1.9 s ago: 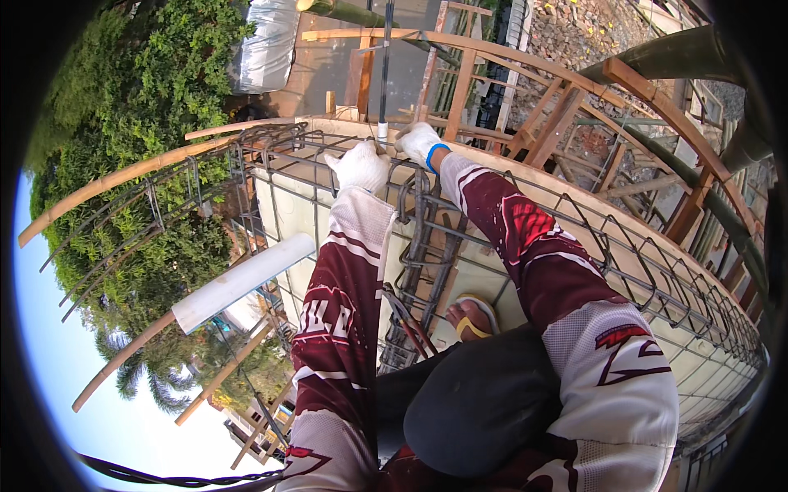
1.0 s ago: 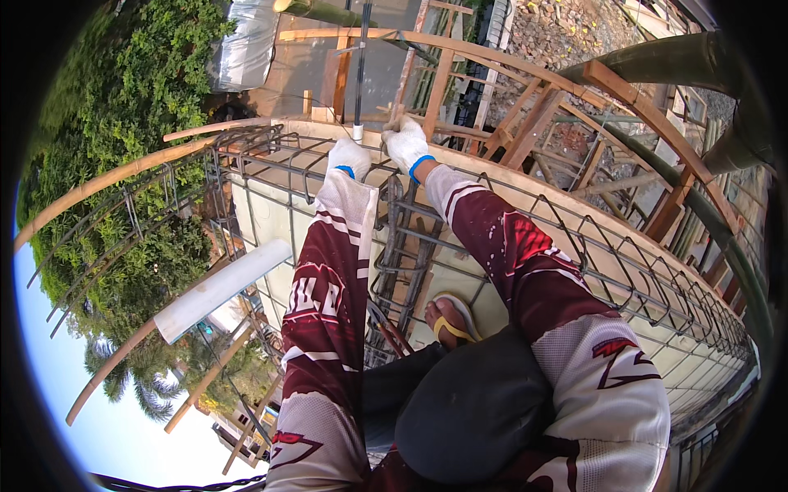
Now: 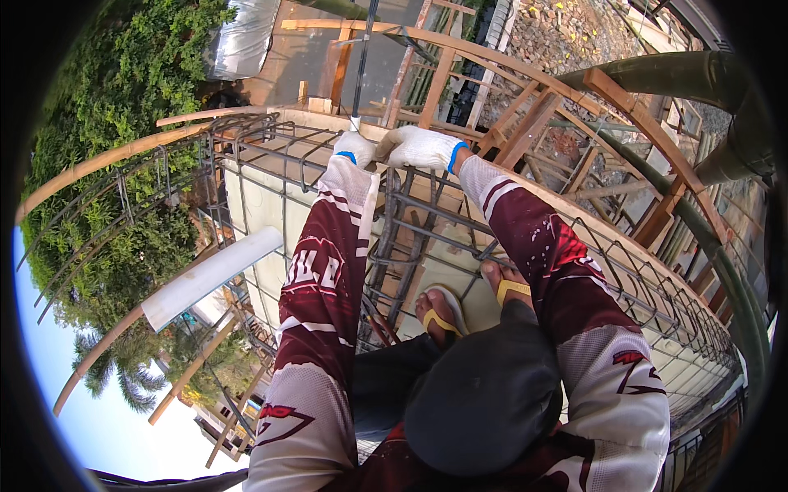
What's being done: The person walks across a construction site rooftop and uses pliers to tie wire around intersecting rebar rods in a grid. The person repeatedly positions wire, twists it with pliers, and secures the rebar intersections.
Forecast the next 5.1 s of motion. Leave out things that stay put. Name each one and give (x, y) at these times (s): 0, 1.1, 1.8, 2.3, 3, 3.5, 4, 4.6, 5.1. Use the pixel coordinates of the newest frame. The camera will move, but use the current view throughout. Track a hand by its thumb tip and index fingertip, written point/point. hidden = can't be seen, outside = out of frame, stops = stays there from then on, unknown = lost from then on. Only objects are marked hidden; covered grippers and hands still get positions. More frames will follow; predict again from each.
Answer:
thin tie wire: (376, 153) (381, 149) (389, 141) (408, 147) (400, 147) (401, 150) (399, 152) (396, 152) (374, 148)
left hand: (373, 155)/(361, 152) (375, 158)/(367, 152) (373, 158)/(373, 154) (376, 159)/(376, 155) (377, 159)/(377, 157) (381, 159)/(380, 158) (381, 160)/(380, 161) (382, 165)/(376, 156) (375, 153)/(374, 149)
right hand: (389, 163)/(383, 154) (385, 161)/(389, 152) (413, 141)/(410, 135) (404, 150)/(404, 144) (387, 156)/(392, 156) (387, 155)/(391, 157) (384, 162)/(386, 162) (382, 161)/(389, 162) (384, 161)/(394, 162)

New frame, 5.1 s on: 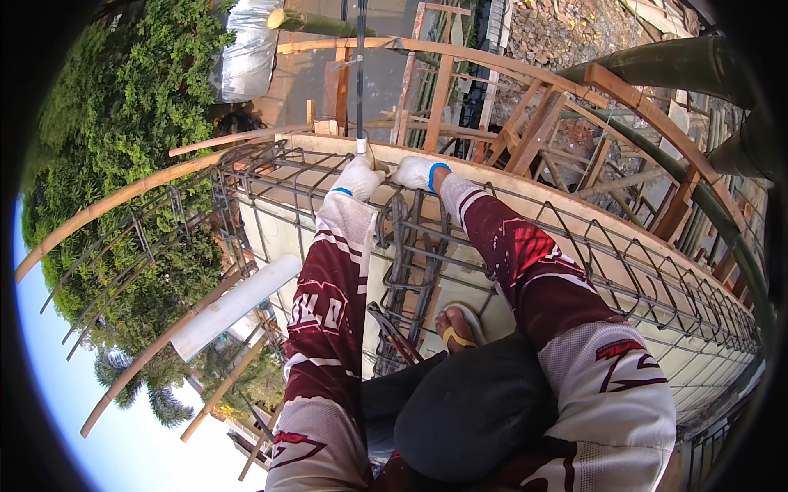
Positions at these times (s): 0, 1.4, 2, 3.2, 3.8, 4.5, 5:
left hand: (383, 174)/(382, 170) (374, 170)/(365, 173) (376, 164)/(373, 170) (370, 147)/(371, 150) (368, 151)/(368, 152) (366, 147)/(369, 149) (364, 139)/(361, 141)
right hand: (393, 181)/(404, 180) (405, 176)/(403, 173) (392, 176)/(397, 174) (387, 178)/(384, 179) (396, 169)/(389, 159) (387, 179)/(382, 182) (390, 175)/(384, 176)

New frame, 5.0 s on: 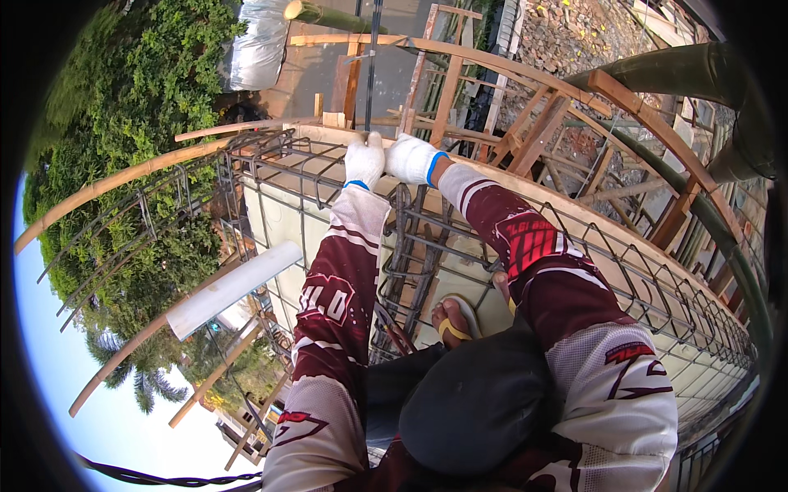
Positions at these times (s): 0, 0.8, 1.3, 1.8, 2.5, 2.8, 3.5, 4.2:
red-handled pliers: (393, 330) (393, 330) (390, 329) (359, 312) (425, 130) (423, 157) (409, 150) (412, 155)
thin tie wire: (385, 165) (383, 165) (391, 147) (385, 171) stops
left hand: (372, 131)/(369, 134) (366, 292)/(353, 298) (378, 302)/(371, 302) (331, 276)/(333, 260) (360, 202)/(351, 171) (373, 202)/(353, 168) unknown
right hand: (396, 168)/(389, 169) (387, 172)/(403, 164) (402, 131)/(416, 125) (389, 268)/(382, 241) (465, 118)/(458, 119) (462, 144)/(462, 139) (431, 128)/(428, 128) (431, 129)/(419, 122)

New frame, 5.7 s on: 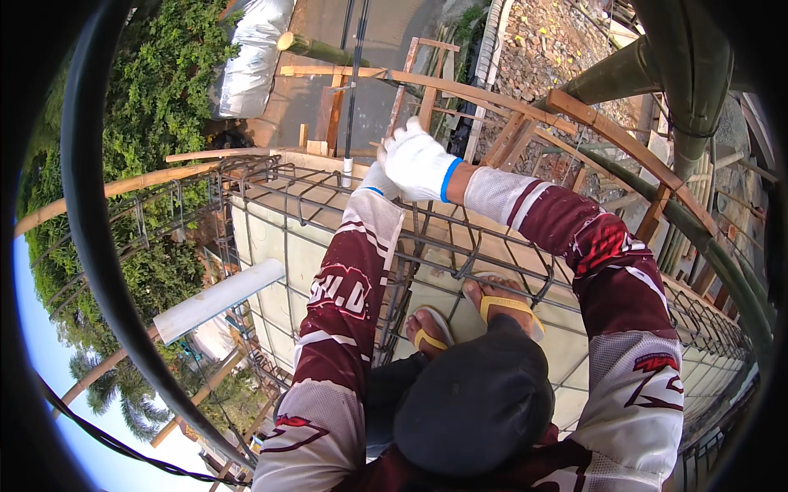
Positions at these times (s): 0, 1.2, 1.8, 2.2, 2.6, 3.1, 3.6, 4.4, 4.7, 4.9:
red-handled pliers: (392, 160) (391, 174) (385, 169) (395, 172) (394, 173) (393, 167) (397, 180) (396, 178) (396, 175) (392, 173)
left hand: (409, 175)/(408, 164) (341, 192)/(337, 187) (345, 197)/(344, 195) (348, 192)/(345, 193) stops
right hand: (406, 171)/(396, 148) (411, 164)/(411, 158) (405, 153)/(397, 147) (409, 172)/(428, 160) (411, 186)/(428, 172) (408, 166)/(421, 149) (408, 173)/(431, 169) (408, 172)/(428, 180) (421, 179)/(428, 163) (411, 155)/(405, 150)

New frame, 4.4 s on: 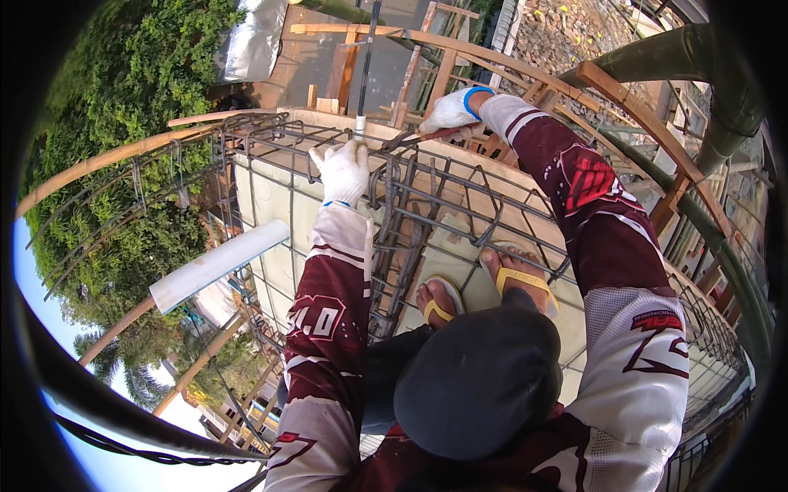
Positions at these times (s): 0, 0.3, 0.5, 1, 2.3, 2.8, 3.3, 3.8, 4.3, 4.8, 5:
left hand: (363, 148)/(359, 147) (362, 149)/(359, 149) (363, 149)/(360, 148) (363, 150)/(360, 150) (363, 149)/(358, 147) (425, 137)/(436, 144) (398, 130)/(422, 123) (400, 122)/(427, 121) (406, 115)/(421, 112) (412, 130)/(424, 121) (415, 133)/(423, 121)
right hand: (428, 130)/(448, 141) (440, 138)/(449, 123) (432, 113)/(425, 108) (442, 141)/(454, 137) (432, 144)/(457, 143) (437, 140)/(455, 132) (437, 140)/(447, 130) (436, 138)/(437, 125) (450, 129)/(442, 116) (449, 117)/(450, 117) (447, 120)/(446, 119)

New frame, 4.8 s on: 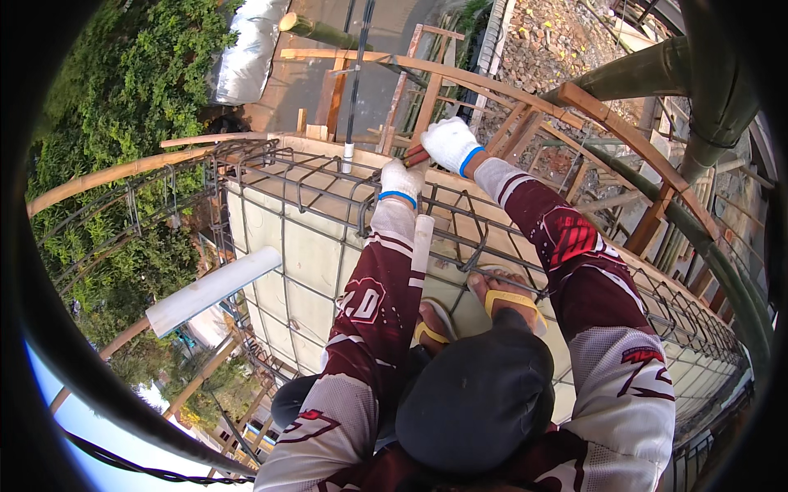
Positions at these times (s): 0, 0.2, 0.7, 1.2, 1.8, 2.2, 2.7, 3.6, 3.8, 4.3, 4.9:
left hand: (399, 157)/(411, 147) (402, 160)/(410, 148) (392, 156)/(411, 154) (392, 157)/(408, 155) (395, 154)/(410, 151) (393, 153)/(406, 150) (395, 153)/(408, 151) (400, 153)/(405, 143) (406, 150)/(411, 143) (383, 152)/(405, 149) (390, 147)/(413, 145)
right hand: (434, 144)/(436, 144) (432, 148)/(432, 146) (442, 168)/(444, 156) (432, 171)/(435, 165) (426, 164)/(430, 162) (422, 159)/(426, 156) (437, 177)/(433, 161) (428, 158)/(422, 146) (426, 145)/(416, 134) (425, 173)/(430, 161) (412, 170)/(427, 169)

